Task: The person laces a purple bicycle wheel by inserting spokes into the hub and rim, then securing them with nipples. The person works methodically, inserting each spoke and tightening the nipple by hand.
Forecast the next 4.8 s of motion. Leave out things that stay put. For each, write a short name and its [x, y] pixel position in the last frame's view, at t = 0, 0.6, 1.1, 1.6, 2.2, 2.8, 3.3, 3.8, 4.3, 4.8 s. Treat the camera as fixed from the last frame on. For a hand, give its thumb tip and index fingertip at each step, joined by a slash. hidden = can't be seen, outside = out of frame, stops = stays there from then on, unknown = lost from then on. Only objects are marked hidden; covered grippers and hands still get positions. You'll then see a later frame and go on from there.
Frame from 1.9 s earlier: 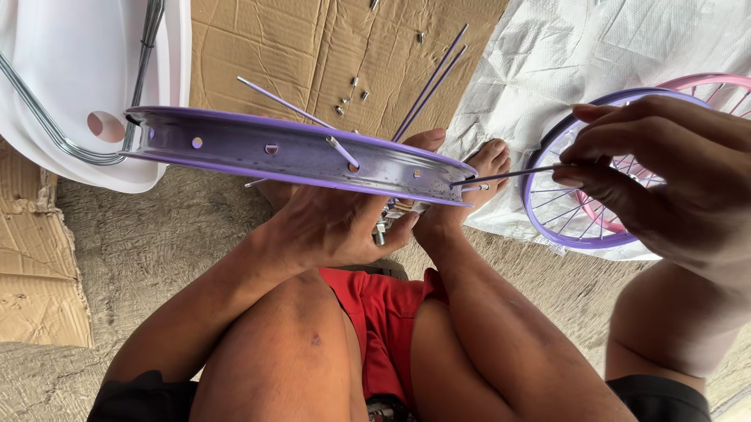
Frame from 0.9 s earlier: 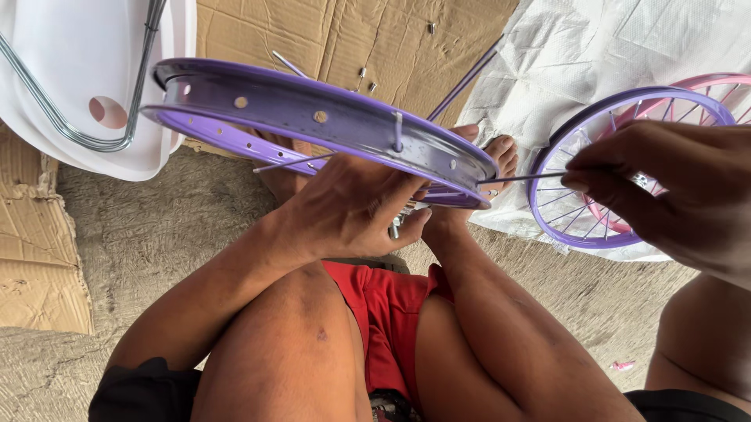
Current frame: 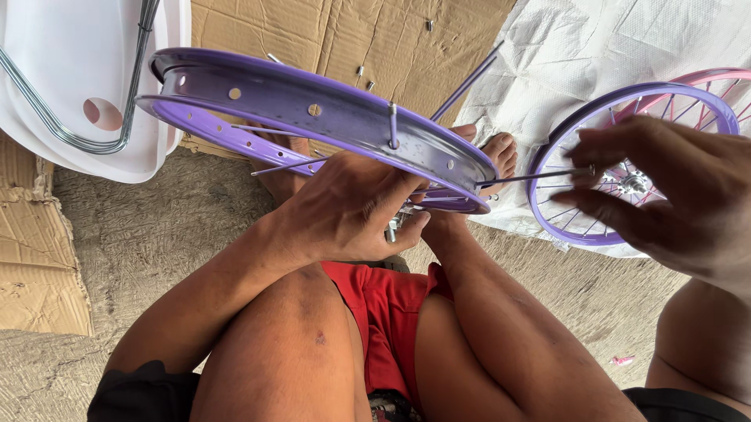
purple wheel rim: [317, 131] [326, 131] [329, 126] [328, 129] [300, 122] [289, 125] [292, 130] [312, 129] [300, 130] [308, 132]
silver hub with purple spokes: [397, 218] [395, 221] [395, 221] [393, 223] [369, 207] [358, 210] [351, 216] [352, 201] [335, 199] [336, 203]
silver spoke nipple: [583, 172] [581, 178] [579, 182] [575, 186] [555, 151] [541, 142] [529, 177] [533, 193] [514, 194] [502, 199]
silver spoke nipple: hidden hidden hidden hidden hidden hidden [585, 22] [391, 99] [386, 95] [399, 116]
left hand: [423, 218]/[443, 156] [420, 221]/[443, 158] [425, 221]/[448, 159] [420, 224]/[442, 161] [400, 211]/[405, 146] [395, 209]/[393, 125] [387, 218]/[396, 147] [393, 226]/[426, 168] [383, 233]/[409, 160] [382, 227]/[409, 163]
right hand: [563, 183]/[584, 167] [550, 181]/[576, 171] [564, 189]/[588, 173] [554, 198]/[577, 174] [483, 91]/[485, 63] [378, 141]/[373, 128] [571, 24]/[587, 16] [411, 109]/[403, 85] [403, 97]/[379, 70] [414, 118]/[396, 101]

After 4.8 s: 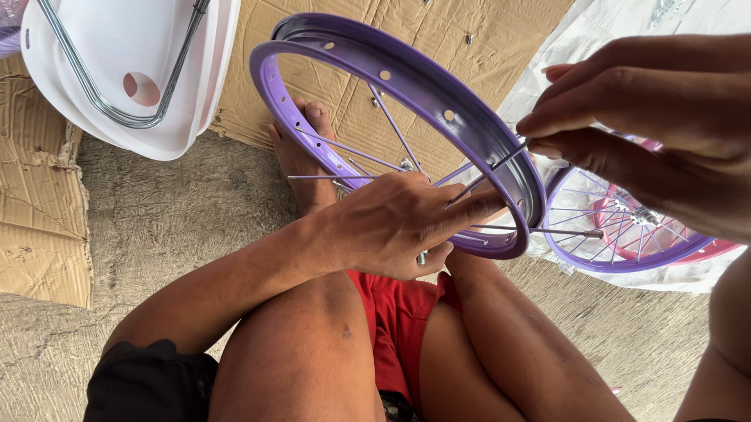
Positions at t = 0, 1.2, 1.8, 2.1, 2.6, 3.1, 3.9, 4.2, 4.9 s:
purple wheel rim: [399, 137] [395, 123] [398, 124] [401, 126] [407, 126] [411, 131] [429, 143] [436, 144] [441, 149]
silver hub with purple spokes: [414, 211] [402, 208] [400, 208] [398, 210] [401, 212] [403, 217] stops
silver spoke nipple: [595, 234] [578, 234] [569, 231] [561, 238] [557, 245] [555, 251] [550, 251] [547, 254] [554, 242]
silver spoke nipple: [528, 142] [558, 147] [548, 147] hidden hidden hidden [561, 167] hidden hidden
left hand: [446, 240]/[513, 186] [441, 233]/[516, 196] [439, 232]/[518, 199] [433, 251]/[508, 199] [439, 245]/[513, 204] [440, 258]/[520, 212] [435, 251]/[515, 205] [434, 252]/[510, 207] [435, 248]/[508, 197]
right hand: [543, 147]/[529, 127] [561, 158]/[556, 131] [547, 159]/[545, 129] [558, 169]/[552, 132] [555, 161]/[553, 150] [553, 183]/[560, 138] [568, 183]/[557, 156] [564, 169]/[558, 154] [549, 163]/[559, 144]

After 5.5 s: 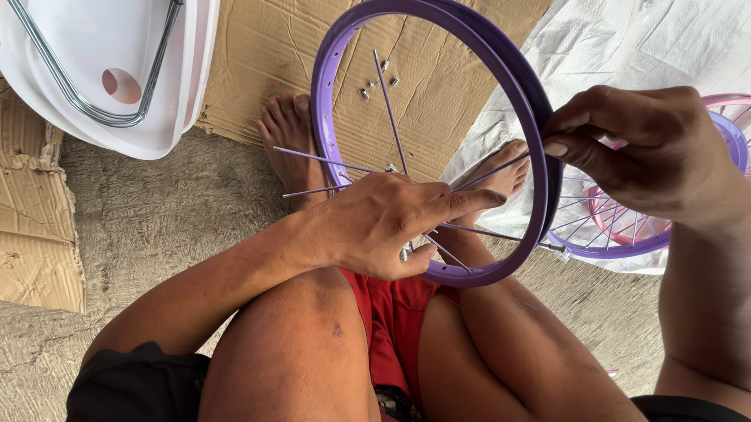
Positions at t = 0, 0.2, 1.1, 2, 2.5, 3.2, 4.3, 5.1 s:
purple wheel rim: [437, 141] [432, 128] [404, 113] [416, 121] [416, 122] [436, 82] [437, 96] [437, 96]
silver hub with purple spokes: [398, 212] [399, 209] [405, 170] [415, 175] [415, 179] [457, 157] [452, 136] [450, 141]
silver spoke nipple: hidden hidden [545, 161] [558, 150] [553, 149] hidden hidden hidden
left hand: [427, 244]/[499, 188] [427, 241]/[503, 196] [440, 209]/[499, 189] [443, 207]/[505, 184] [443, 213]/[508, 190] [471, 178]/[514, 116] [437, 128]/[450, 118] [427, 145]/[442, 129]
right hand: [548, 146]/[544, 130] [554, 150]/[558, 121] [542, 165]/[557, 145] [561, 157]/[567, 124] [560, 167]/[571, 115] [469, 185]/[471, 158] [454, 157]/[458, 142] [455, 168]/[453, 150]

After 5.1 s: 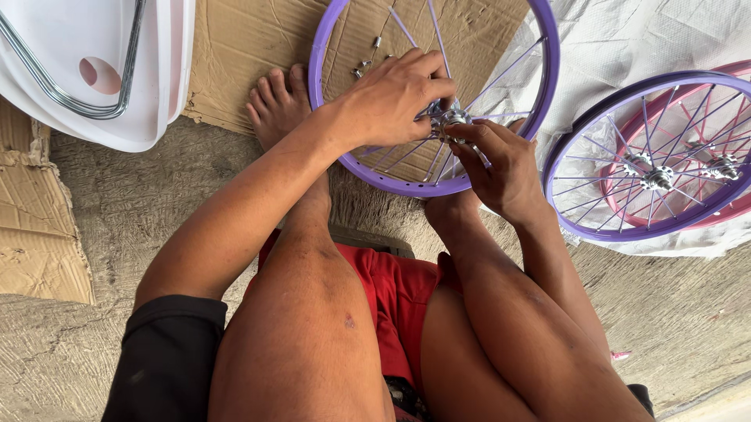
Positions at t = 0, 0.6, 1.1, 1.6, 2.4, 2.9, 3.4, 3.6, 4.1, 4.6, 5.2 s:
purple wheel rim: [434, 68] [434, 68] [434, 68] [434, 68] [434, 68] [434, 71] [449, 56] [396, 51] [382, 54] [387, 59] [394, 54]
silver hub with purple spokes: [448, 117] [449, 119] [449, 123] [451, 116] [456, 106] [454, 112] [447, 128] [429, 125] [406, 130] stops
left hand: [423, 122]/[439, 104] [432, 122]/[445, 108] [430, 123]/[441, 109] [435, 106]/[435, 94] [453, 72]/[440, 49] [463, 78]/[475, 77] [468, 87]/[461, 99] [461, 64]/[451, 70] [452, 72]/[439, 80] [452, 70]/[438, 77] [448, 64]/[438, 73]
right hand: [454, 147]/[450, 127] [458, 149]/[448, 131] [457, 151]/[447, 135] [461, 146]/[450, 131] [455, 95]/[460, 90] [525, 43]/[520, 40] [593, 10]/outside [617, 25]/outside [597, 42]/[558, 13] [617, 47]/[562, 17] [606, 63]/[569, 25]

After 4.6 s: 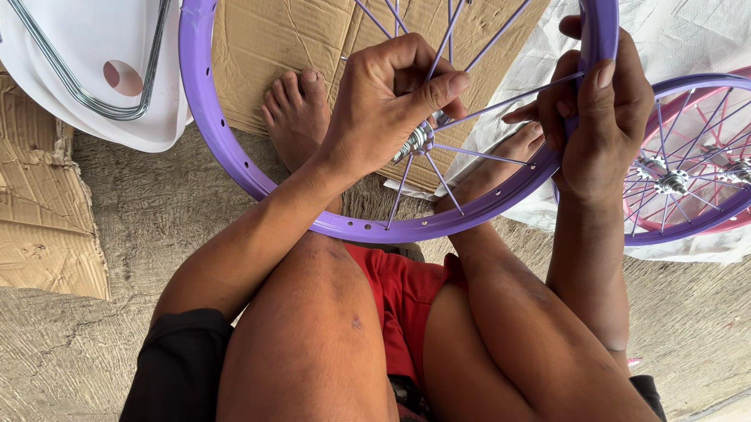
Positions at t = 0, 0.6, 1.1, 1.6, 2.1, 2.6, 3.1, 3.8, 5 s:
purple wheel rim: [399, 70] [406, 65] [410, 66] [412, 67] [414, 70] [402, 74] [369, 106] [311, 109] [325, 169]
silver hub with purple spokes: [419, 137] [420, 138] [418, 136] [419, 137] [421, 143] [419, 136] [398, 139] [368, 173] hidden
silver spoke nipple: hidden hidden hidden hidden hidden hidden [549, 158] [529, 207] [537, 119]
left hand: [460, 82]/[447, 88] [456, 76]/[446, 84] [460, 84]/[448, 91] [464, 85]/[450, 92] [463, 88]/[454, 95] [462, 78]/[461, 85] [445, 94]/[464, 89] [419, 162]/[482, 135] [413, 138]/[446, 124]
right hand: [610, 64]/[561, 35] [600, 79]/[568, 42] [604, 89]/[568, 55] [609, 95]/[573, 61] [587, 92]/[568, 60] [560, 108]/[549, 71] [512, 166]/[520, 115] [485, 231]/[474, 157] [461, 55]/[460, 37]

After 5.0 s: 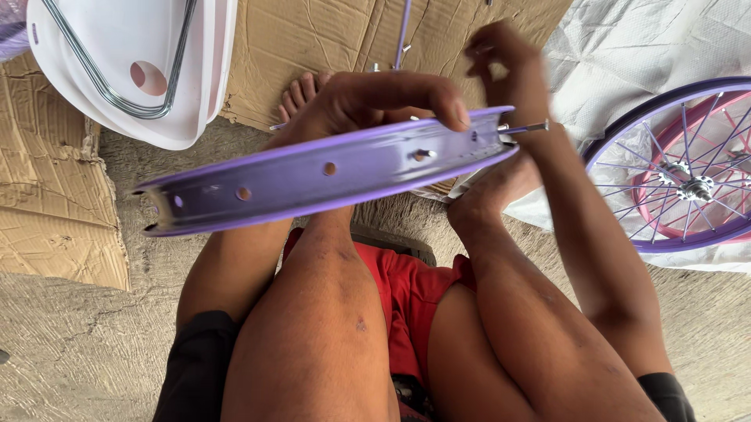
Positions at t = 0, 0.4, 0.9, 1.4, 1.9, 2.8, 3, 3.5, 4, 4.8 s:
purple wheel rim: [329, 171] [350, 193] [360, 192] [367, 198] [376, 197] [380, 190] [380, 188] [381, 189] [382, 173] [383, 166]
silver hub with purple spokes: hidden [408, 114] [408, 115] [423, 135] [426, 129] [430, 125] stops
silver spoke nipple: hidden [537, 184] [533, 186] [542, 205] [544, 213] [549, 215] [544, 209] [550, 216] [542, 212] [551, 213]
left hand: [411, 144]/[445, 130] [481, 184]/[532, 159] [500, 182]/[543, 154] [453, 146]/[483, 110] [375, 87]/[358, 57] [327, 85]/[312, 71] [327, 87]/[314, 73] [328, 87]/[317, 76] [336, 85]/[324, 74] [399, 109]/[391, 93]
right hand: [469, 58]/[468, 39] [566, 197]/[577, 179] [545, 198]/[543, 183] [529, 211]/[555, 188] [534, 216]/[553, 197] [534, 217]/[562, 196] [528, 209]/[572, 201] [536, 224]/[558, 201] [539, 219]/[556, 198] [541, 226]/[564, 189]

